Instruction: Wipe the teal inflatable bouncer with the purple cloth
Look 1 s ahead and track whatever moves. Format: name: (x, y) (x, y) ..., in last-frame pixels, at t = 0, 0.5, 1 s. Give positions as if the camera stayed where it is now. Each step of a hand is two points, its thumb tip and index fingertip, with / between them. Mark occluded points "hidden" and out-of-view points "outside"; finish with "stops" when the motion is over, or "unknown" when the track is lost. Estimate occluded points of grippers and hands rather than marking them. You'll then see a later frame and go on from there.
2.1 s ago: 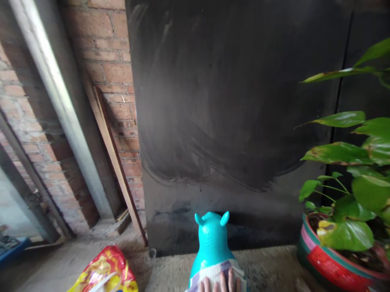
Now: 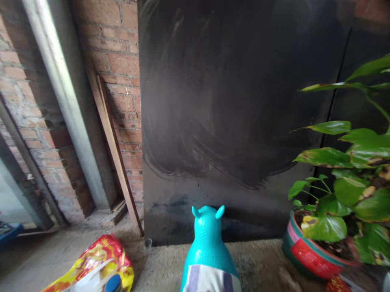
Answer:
purple and white striped cloth: (211, 281) (212, 275) (207, 290)
left hand: (218, 217)/(217, 208) (221, 218)/(217, 208) (225, 272)/(217, 253)

